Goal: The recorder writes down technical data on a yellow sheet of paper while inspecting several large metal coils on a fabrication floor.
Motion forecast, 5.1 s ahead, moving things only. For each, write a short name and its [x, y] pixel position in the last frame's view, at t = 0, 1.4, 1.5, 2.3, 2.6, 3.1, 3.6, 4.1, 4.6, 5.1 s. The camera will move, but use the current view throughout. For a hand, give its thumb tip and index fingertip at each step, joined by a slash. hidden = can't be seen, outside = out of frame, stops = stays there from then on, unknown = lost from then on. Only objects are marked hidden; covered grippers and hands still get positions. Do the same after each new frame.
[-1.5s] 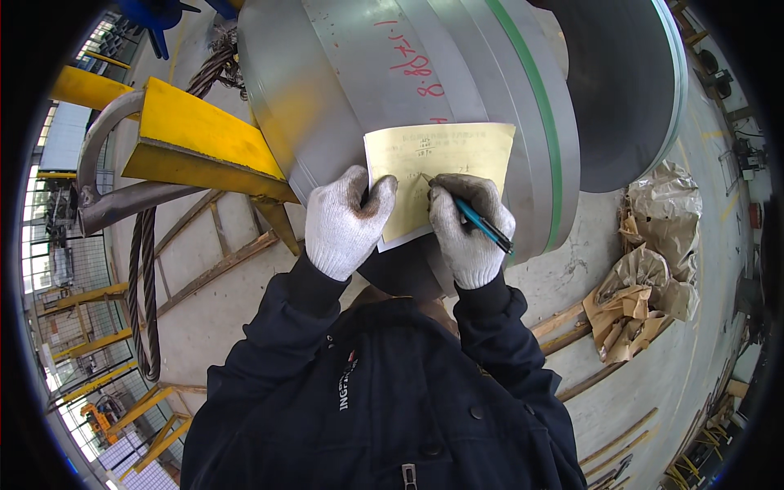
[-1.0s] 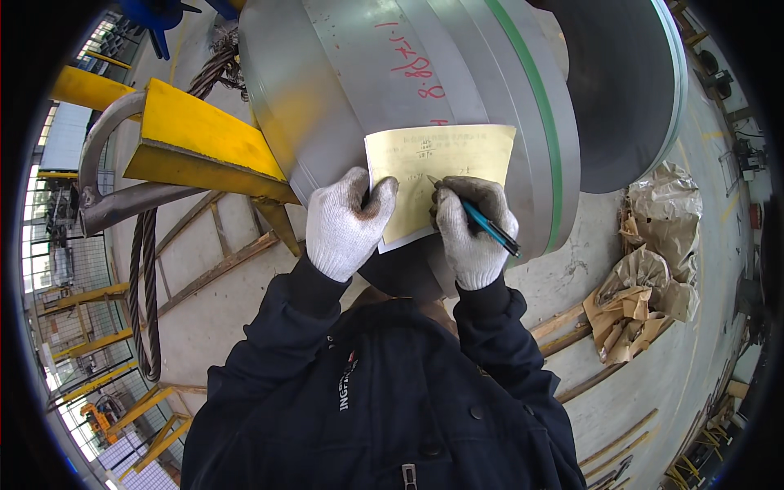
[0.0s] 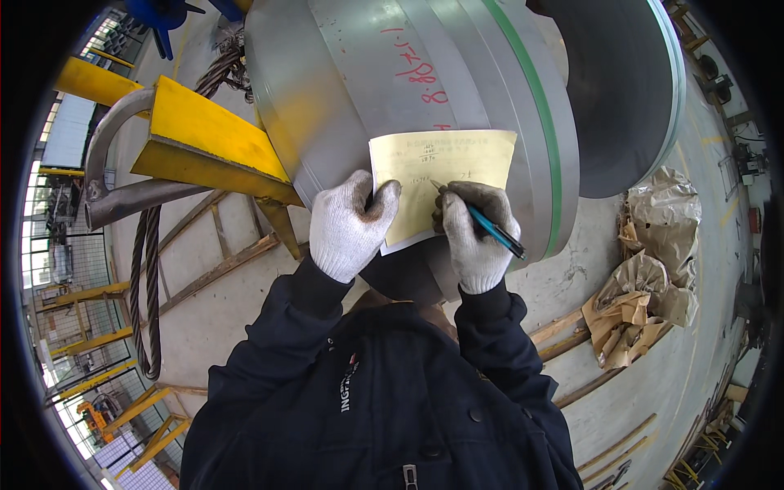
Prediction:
yellow paper pad: [437, 180] [432, 195] [432, 194] [438, 212] [438, 226] [437, 215] [441, 217] stops
teal and black pen: [480, 219] [483, 257] [483, 256] [465, 268] [465, 271] [451, 276] [444, 276] stops
left hand: [396, 185]/[368, 203] [384, 195]/[360, 206] [385, 194]/[360, 204] [397, 203]/[370, 207] [398, 216]/[371, 219] [403, 197]/[374, 198] [413, 194]/[392, 187] [411, 203]/[383, 201] stops
right hand: [447, 197]/[454, 190] [458, 236]/[466, 224] [458, 236]/[466, 223] [445, 245]/[455, 235] [444, 252]/[454, 240] [437, 252]/[447, 243] [435, 247]/[447, 241] [429, 244]/[440, 240] stops

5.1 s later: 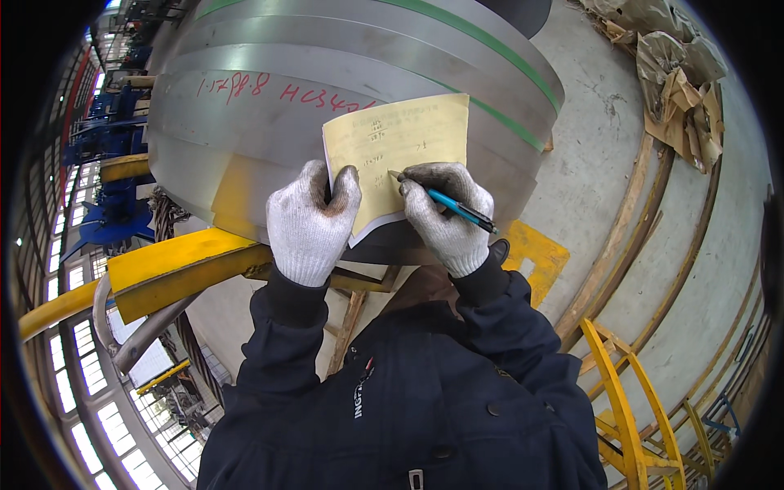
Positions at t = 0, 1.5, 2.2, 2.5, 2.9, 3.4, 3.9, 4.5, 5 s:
yellow paper pad: [396, 162] [397, 160] [397, 161] [397, 162] [397, 162] [397, 161] [397, 162] [403, 165] [414, 181]
teal and black pen: [446, 202] [459, 196] [456, 200] [453, 199] [452, 201] [452, 199] [456, 198] [463, 202] [474, 209]
left hand: [352, 171]/[332, 192] [352, 172]/[330, 195] [349, 176]/[333, 182] [354, 172]/[332, 193] [355, 172]/[333, 190] [354, 172]/[330, 193] [354, 172]/[331, 194] [362, 182]/[336, 201] [372, 192]/[349, 205]
right hand: [406, 183]/[412, 174] [423, 182]/[428, 170] [418, 183]/[424, 172] [418, 182]/[424, 171] [416, 182]/[420, 171] [417, 180]/[421, 170] [419, 179]/[425, 171] [431, 184]/[435, 175] [448, 194]/[450, 184]

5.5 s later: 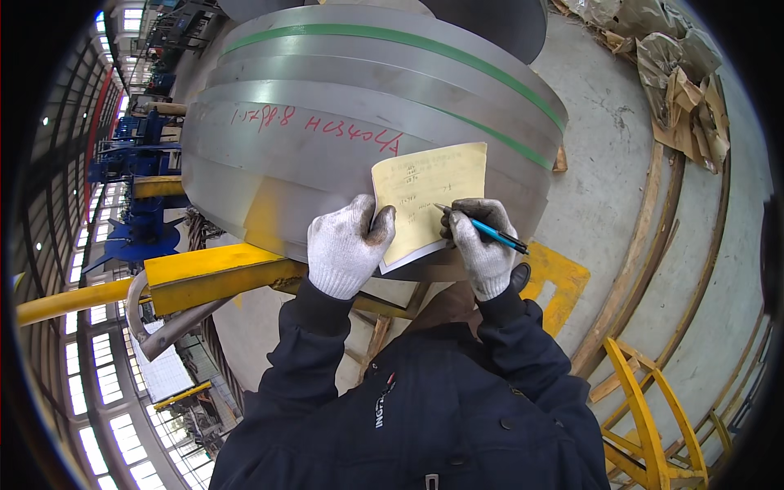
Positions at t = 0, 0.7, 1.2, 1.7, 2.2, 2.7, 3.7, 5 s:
left hand: [391, 212]/[372, 221] [389, 211]/[367, 225] [384, 204]/[365, 216] [384, 204]/[369, 209] [384, 203]/[366, 213] [380, 204]/[367, 206] [384, 202]/[366, 214] [383, 202]/[370, 205]

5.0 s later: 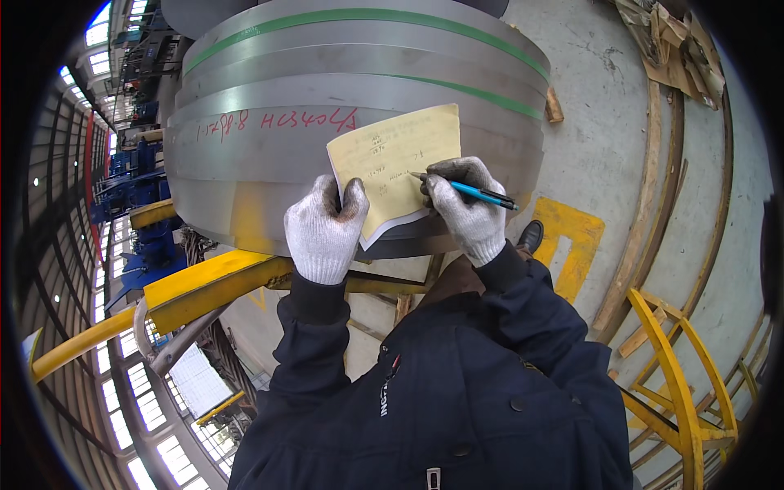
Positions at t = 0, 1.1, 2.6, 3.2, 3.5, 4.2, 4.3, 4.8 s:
yellow paper pad: [396, 168] [392, 162] [389, 160] [390, 160] [389, 160] [384, 156] [380, 153] [382, 148]
teal and black pen: [466, 190] [498, 192] [432, 184] [421, 192] [421, 189] [468, 177] [472, 178] [458, 181]
left hand: [358, 182]/[347, 188] [351, 175]/[338, 188] [352, 175]/[342, 191] [351, 176]/[342, 190] [351, 176]/[342, 190] [344, 173]/[338, 185] [340, 172]/[336, 179] [341, 166]/[331, 173]
right hand: [430, 179]/[432, 171] [468, 178]/[467, 170] [399, 177]/[403, 161] [387, 190]/[388, 171] [386, 186]/[387, 167] [433, 168]/[434, 154] [437, 170]/[437, 157] [421, 175]/[423, 160]

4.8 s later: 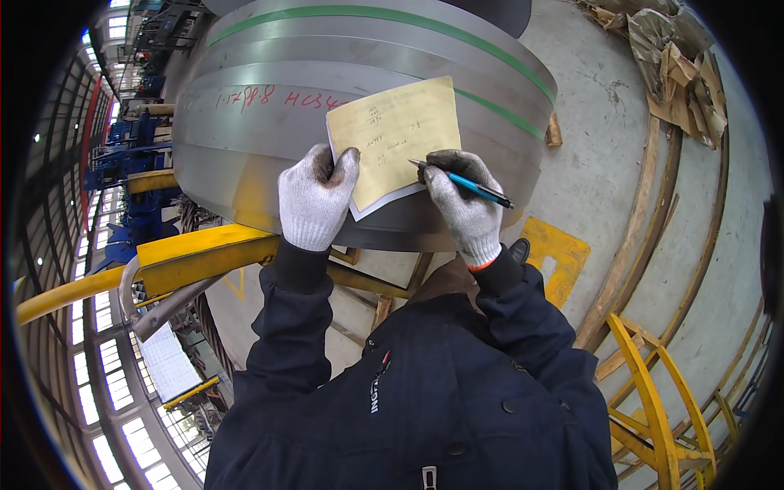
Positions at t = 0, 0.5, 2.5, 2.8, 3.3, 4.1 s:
yellow paper pad: [394, 142] [395, 142] [396, 144] [401, 144] [406, 143] [453, 160]
teal and black pen: [463, 183] [459, 178] [466, 180] [473, 181] [476, 183] [583, 199]
left hand: [353, 153]/[342, 160] [355, 154]/[343, 156] [357, 153]/[346, 160] [360, 151]/[345, 165] [362, 150]/[349, 162] [400, 170]/[405, 164]
right hand: [429, 172]/[432, 159] [426, 170]/[427, 157] [434, 172]/[435, 159] [442, 174]/[444, 160] [445, 176]/[447, 163] [565, 174]/[556, 162]

